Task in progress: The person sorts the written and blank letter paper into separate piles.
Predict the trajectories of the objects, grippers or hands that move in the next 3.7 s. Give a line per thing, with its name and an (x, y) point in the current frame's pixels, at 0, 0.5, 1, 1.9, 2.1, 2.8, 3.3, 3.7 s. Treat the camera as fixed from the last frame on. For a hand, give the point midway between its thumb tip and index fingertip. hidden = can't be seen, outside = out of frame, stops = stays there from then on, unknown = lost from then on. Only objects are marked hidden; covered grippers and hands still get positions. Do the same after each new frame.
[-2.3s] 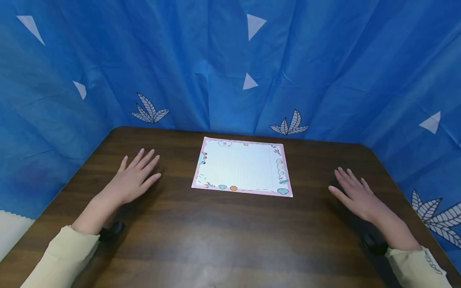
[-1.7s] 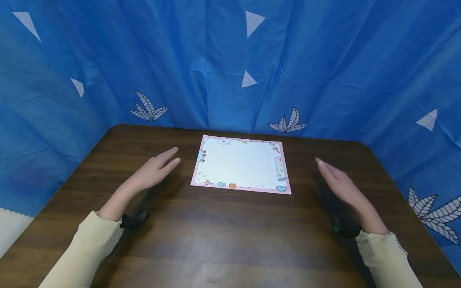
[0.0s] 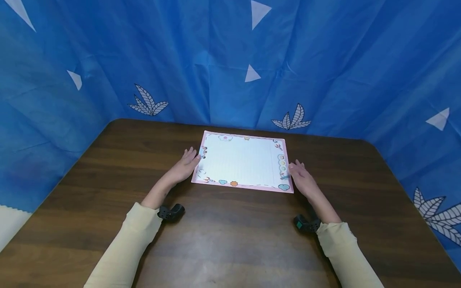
right hand: (292, 164) (290, 165) (292, 164) (290, 164) (290, 165) (292, 166) (294, 165) (299, 170)

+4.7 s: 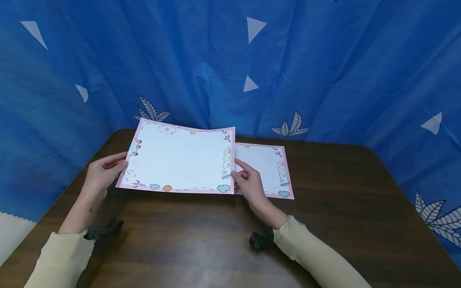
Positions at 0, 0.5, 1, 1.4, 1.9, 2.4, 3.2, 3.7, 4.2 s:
pink-bordered letter paper: (181, 159) (160, 155) (145, 159) (148, 164) stops
left hand: (123, 157) (102, 155) unknown
right hand: (232, 166) (209, 162) (190, 164) (189, 166) (186, 177) (190, 169) (249, 169) (284, 171) (298, 172)

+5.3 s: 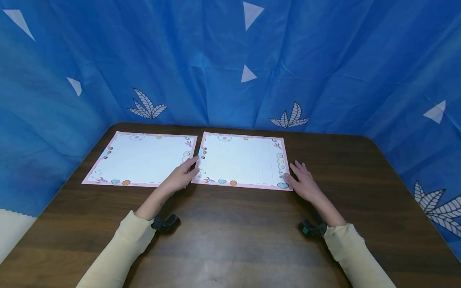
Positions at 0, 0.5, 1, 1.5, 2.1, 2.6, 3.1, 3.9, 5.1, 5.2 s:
right hand: (289, 170) (288, 169) (289, 168) (290, 167) (290, 167) (290, 167) (289, 167) (291, 164) (296, 162) (296, 162)

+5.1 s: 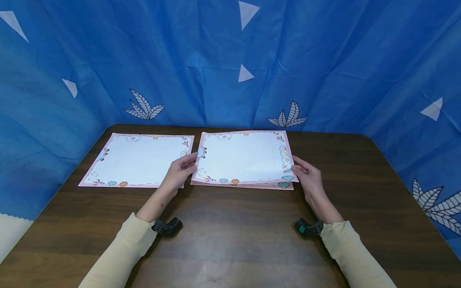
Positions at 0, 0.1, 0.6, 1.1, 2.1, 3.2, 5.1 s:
pink-bordered letter paper: (244, 157) (245, 155) (245, 154) (250, 155) (200, 151) (144, 149) (143, 161)
left hand: (195, 160) (195, 160) (194, 160) (199, 164) (141, 152) unknown
right hand: (294, 161) (294, 161) (296, 160) (301, 160) (251, 154) (190, 155) (199, 160)

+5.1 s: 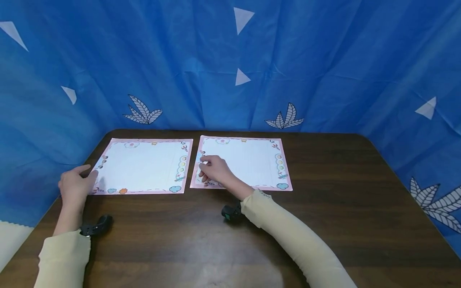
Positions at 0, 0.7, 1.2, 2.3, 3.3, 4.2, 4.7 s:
left hand: (86, 169) (168, 155) (189, 160) (191, 157) (198, 159) stops
right hand: (198, 162) (277, 159) (287, 161) stops

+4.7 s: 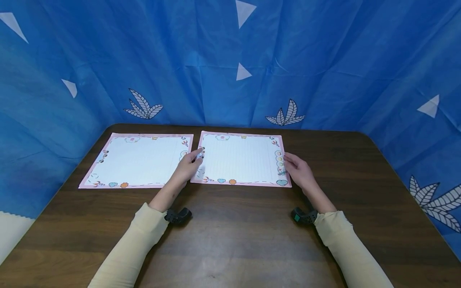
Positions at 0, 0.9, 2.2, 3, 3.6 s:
pink-bordered letter paper: (241, 158) (241, 156) (244, 161) (242, 160) (230, 152)
left hand: (201, 153) (196, 155) (195, 156) (194, 157) (178, 150)

